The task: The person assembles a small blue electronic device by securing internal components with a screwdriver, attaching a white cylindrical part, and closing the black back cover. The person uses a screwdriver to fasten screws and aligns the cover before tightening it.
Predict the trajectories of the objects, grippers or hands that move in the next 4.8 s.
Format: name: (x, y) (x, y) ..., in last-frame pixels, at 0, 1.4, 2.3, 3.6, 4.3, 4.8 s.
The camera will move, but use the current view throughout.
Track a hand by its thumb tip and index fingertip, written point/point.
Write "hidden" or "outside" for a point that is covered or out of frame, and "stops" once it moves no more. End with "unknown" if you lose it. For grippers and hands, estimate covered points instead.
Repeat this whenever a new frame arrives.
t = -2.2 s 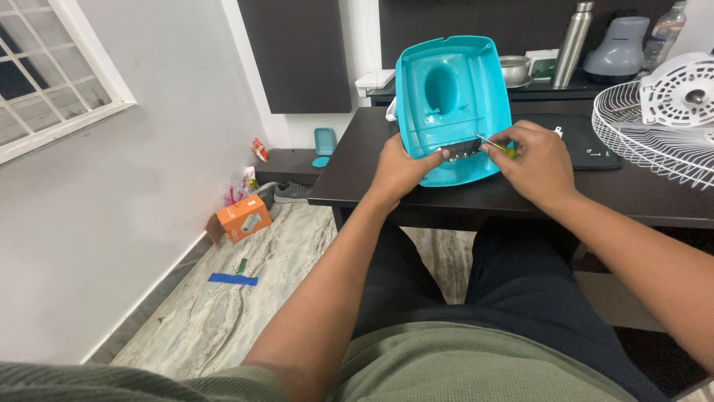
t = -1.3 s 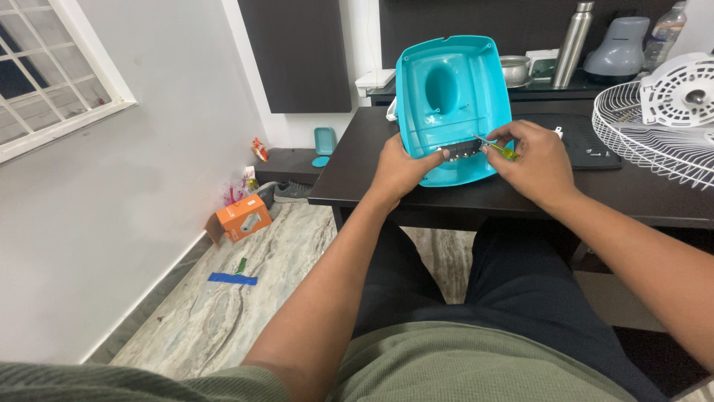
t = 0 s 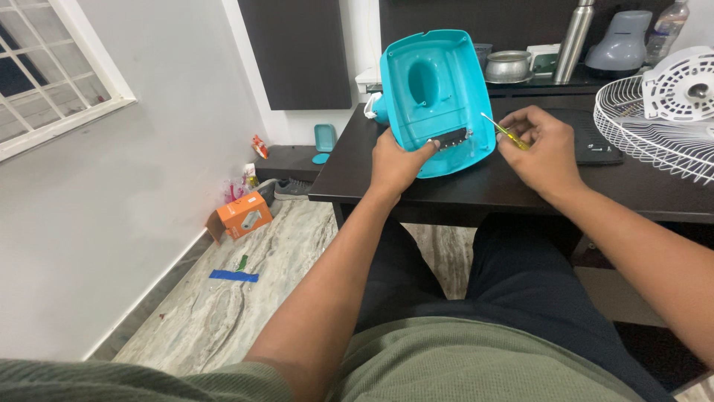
yellow-handled screwdriver: (512, 136) (493, 136) (499, 131) (502, 128) (503, 125) (503, 122)
right hand: (501, 137)/(504, 126) (492, 135)/(492, 130) (497, 146)/(499, 127) (500, 142)/(501, 123) (501, 141)/(507, 119) (511, 137)/(514, 112)

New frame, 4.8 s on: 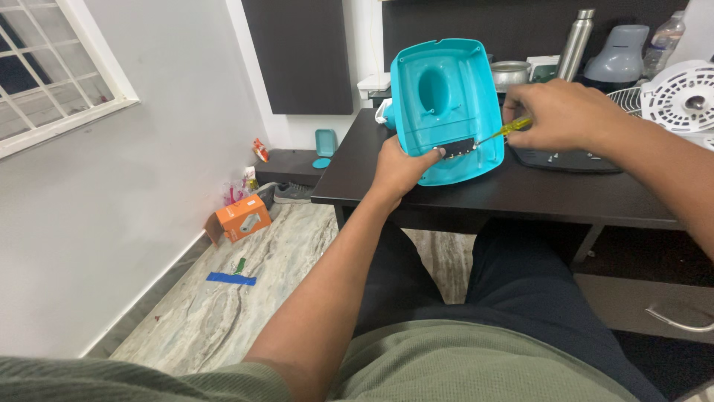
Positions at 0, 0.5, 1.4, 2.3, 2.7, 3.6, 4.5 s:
right hand: (517, 144)/(520, 119) (506, 131)/(526, 122) (514, 146)/(517, 116) (506, 137)/(525, 123) (507, 140)/(522, 119) (505, 146)/(518, 126) (503, 150)/(511, 130)

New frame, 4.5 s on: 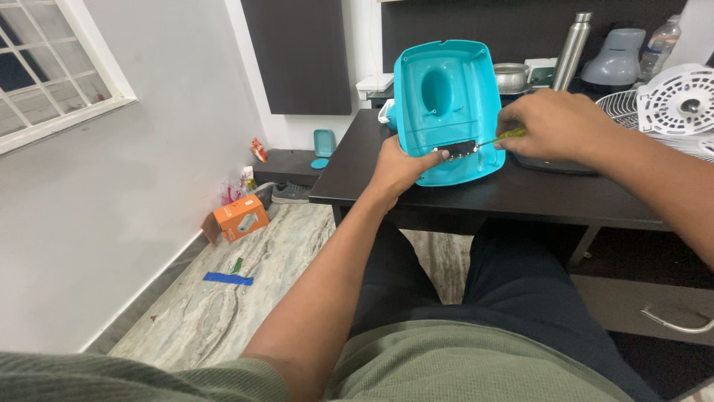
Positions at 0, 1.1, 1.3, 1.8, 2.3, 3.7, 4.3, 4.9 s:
yellow-handled screwdriver: (509, 135) (496, 145) (495, 145) (585, 129) (571, 143) (571, 158) stops
left hand: (445, 155)/(435, 142) (445, 164)/(433, 149) (445, 164)/(435, 149) (441, 158)/(427, 133) (439, 158)/(419, 129) (436, 163)/(410, 125) (437, 161)/(408, 124) (439, 157)/(408, 118)
right hand: (500, 150)/(508, 131) (499, 145)/(512, 143) (499, 147)/(511, 146) (599, 135)/(594, 129) (581, 148)/(586, 146) (555, 166)/(552, 159) (551, 164)/(540, 158) (468, 155)/(466, 144)

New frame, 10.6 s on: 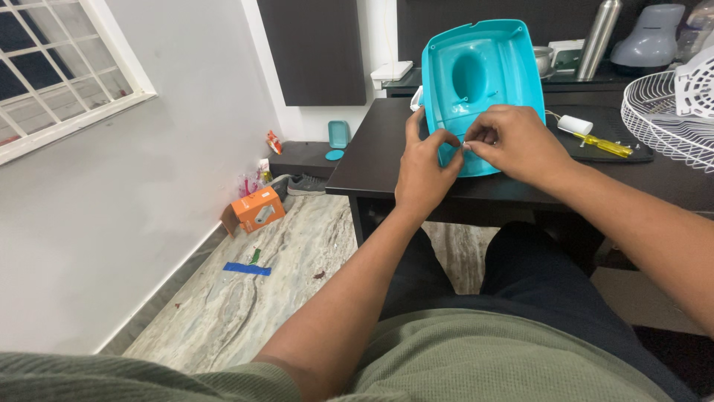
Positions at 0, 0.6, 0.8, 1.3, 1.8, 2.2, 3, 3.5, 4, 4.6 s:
left hand: (462, 156)/(454, 144) (462, 158)/(456, 145) (462, 157)/(456, 146) (462, 152)/(457, 143) (464, 147)/(461, 138) (471, 146)/(468, 136) (466, 149)/(463, 144) stops
right hand: (468, 148)/(472, 139) (471, 149)/(469, 140) (468, 150)/(469, 141) (472, 149)/(469, 139) (471, 145)/(475, 137) (475, 143)/(484, 132) (564, 134)/(562, 121) (475, 144)/(476, 135) (472, 148)/(472, 140) (473, 150)/(478, 141)

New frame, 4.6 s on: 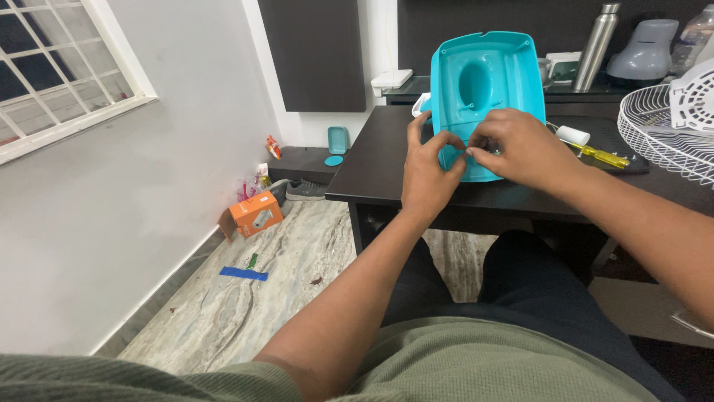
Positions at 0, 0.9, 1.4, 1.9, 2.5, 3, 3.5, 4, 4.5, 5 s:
yellow-handled screwdriver: (598, 154) (598, 154) (598, 154) (585, 149) (585, 153) (554, 95) (511, 139) (509, 141) (499, 144) (491, 146)
right hand: (472, 156)/(477, 148) (473, 157)/(480, 149) (478, 158)/(479, 144) (583, 144)/(588, 133) (594, 162)/(590, 146) (567, 105)/(571, 102) (498, 154)/(497, 141) (496, 151)/(499, 140) (487, 149)/(498, 144) (487, 155)/(503, 148)

